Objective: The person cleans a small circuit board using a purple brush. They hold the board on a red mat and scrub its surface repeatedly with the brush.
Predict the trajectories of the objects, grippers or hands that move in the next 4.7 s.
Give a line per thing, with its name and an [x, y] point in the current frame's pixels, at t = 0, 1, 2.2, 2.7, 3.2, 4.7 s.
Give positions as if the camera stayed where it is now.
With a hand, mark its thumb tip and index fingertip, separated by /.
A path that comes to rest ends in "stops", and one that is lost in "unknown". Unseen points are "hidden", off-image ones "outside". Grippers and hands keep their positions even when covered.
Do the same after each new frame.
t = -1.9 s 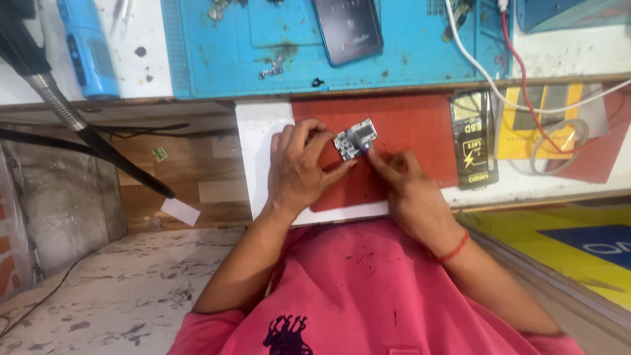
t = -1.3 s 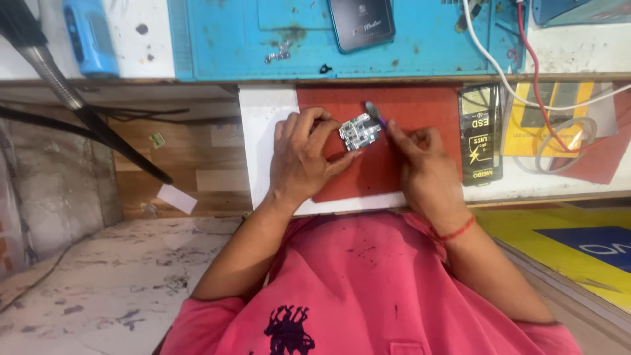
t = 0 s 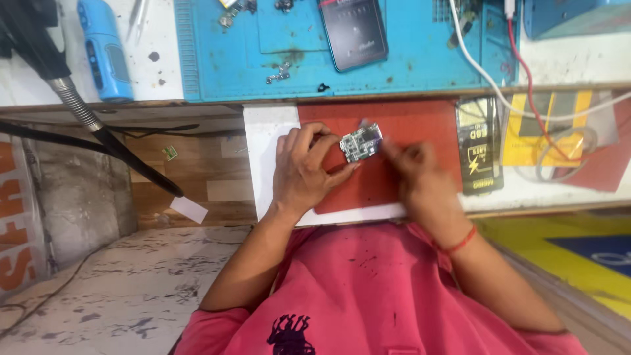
purple toothbrush: [384, 144] [377, 137] [382, 160] [384, 151] [387, 140] [376, 165]
right hand: [408, 173]/[385, 143] [405, 171]/[380, 141] [411, 192]/[383, 157] [407, 181]/[385, 151] [409, 172]/[387, 140] [404, 189]/[378, 157]

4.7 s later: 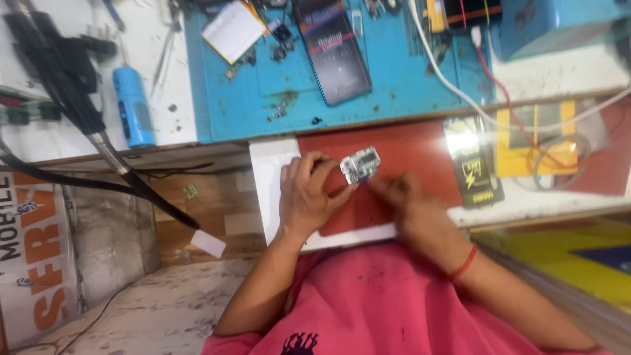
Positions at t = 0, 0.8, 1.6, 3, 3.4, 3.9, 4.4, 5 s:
purple toothbrush: [372, 184] [379, 176] [381, 167] [384, 167] [372, 187] [371, 181] [380, 175] [390, 186]
right hand: [401, 206]/[373, 177] [405, 194]/[377, 170] [405, 193]/[382, 166] [409, 198]/[387, 166] [405, 202]/[374, 172] [399, 201]/[372, 176] [406, 195]/[380, 169] [407, 208]/[388, 175]

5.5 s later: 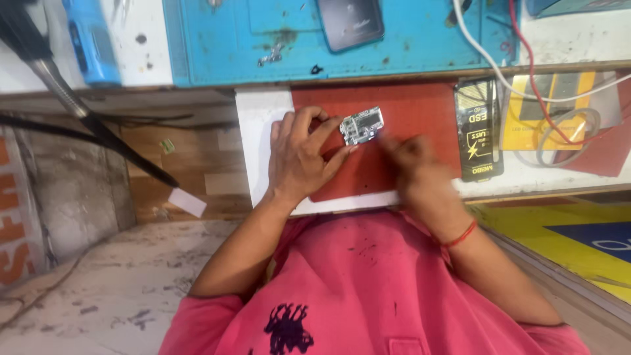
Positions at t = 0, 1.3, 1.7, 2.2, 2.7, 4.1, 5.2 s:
purple toothbrush: [384, 142] [370, 149] [387, 130] [389, 127] [393, 125] [377, 147] [378, 150]
right hand: [411, 173]/[386, 139] [405, 176]/[375, 139] [412, 165]/[391, 129] [415, 156]/[392, 120] [418, 158]/[397, 122] [410, 169]/[380, 135] [410, 175]/[382, 139]

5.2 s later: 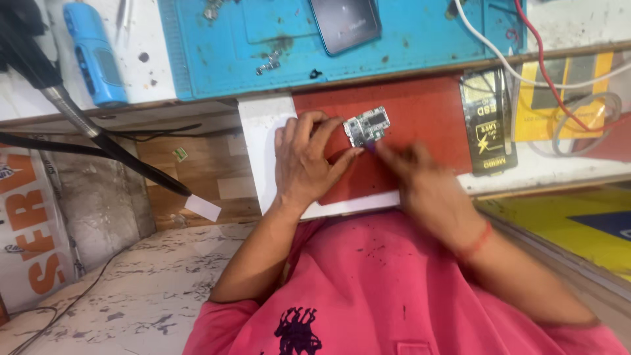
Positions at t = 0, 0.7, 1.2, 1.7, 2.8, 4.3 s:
purple toothbrush: [377, 152] [388, 133] [388, 135] [394, 133] [374, 154] [354, 158]
left hand: [359, 154]/[340, 121] [358, 152]/[342, 118] [361, 155]/[342, 125] [362, 154]/[343, 125] [360, 155]/[342, 125] [349, 146]/[357, 142]
right hand: [410, 176]/[380, 141] [409, 167]/[389, 126] [415, 162]/[389, 132] [418, 166]/[395, 129] [410, 173]/[374, 142] [364, 185]/[354, 155]

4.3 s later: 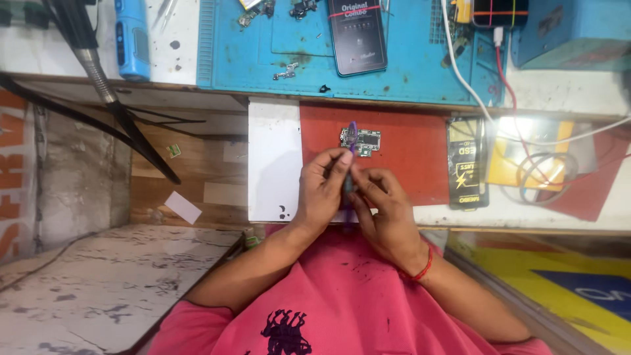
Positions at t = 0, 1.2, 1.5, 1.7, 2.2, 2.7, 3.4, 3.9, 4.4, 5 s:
purple toothbrush: [350, 170] [330, 169] [325, 153] [334, 171] [330, 167] [335, 178] [333, 153] [328, 158] [329, 164] [332, 173]
left hand: [347, 157]/[354, 157] [313, 199]/[326, 163] [310, 177]/[320, 146] [316, 188]/[329, 158] [309, 185]/[323, 157] [313, 195]/[327, 166] [314, 187]/[324, 155] [308, 189]/[319, 158] [305, 186]/[322, 162] [308, 192]/[323, 164]
right hand: [355, 195]/[352, 166] [367, 151]/[372, 126] [370, 159]/[367, 136] [370, 156]/[369, 135] [369, 157]/[367, 135] [370, 158]/[370, 135] [375, 158]/[371, 136] [374, 160]/[374, 140] [360, 164]/[363, 133] [365, 166]/[362, 138]

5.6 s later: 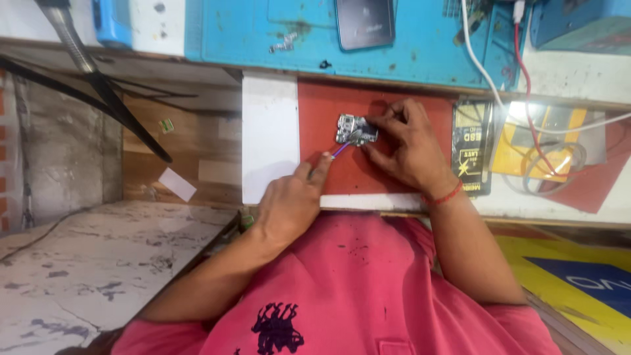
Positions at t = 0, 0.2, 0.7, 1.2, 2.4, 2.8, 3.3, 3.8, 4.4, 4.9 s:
purple toothbrush: [330, 159] [327, 151] [325, 149] [317, 139] [324, 147] [319, 130] [318, 133] [322, 133] [328, 155] [329, 163]
left hand: [311, 171]/[328, 141] [301, 174]/[318, 145] [300, 169]/[317, 142] [298, 166]/[312, 135] [299, 167]/[320, 141] [295, 158]/[311, 129] [294, 159]/[310, 132] [299, 160]/[314, 132] [301, 171]/[321, 144] [304, 176]/[326, 149]

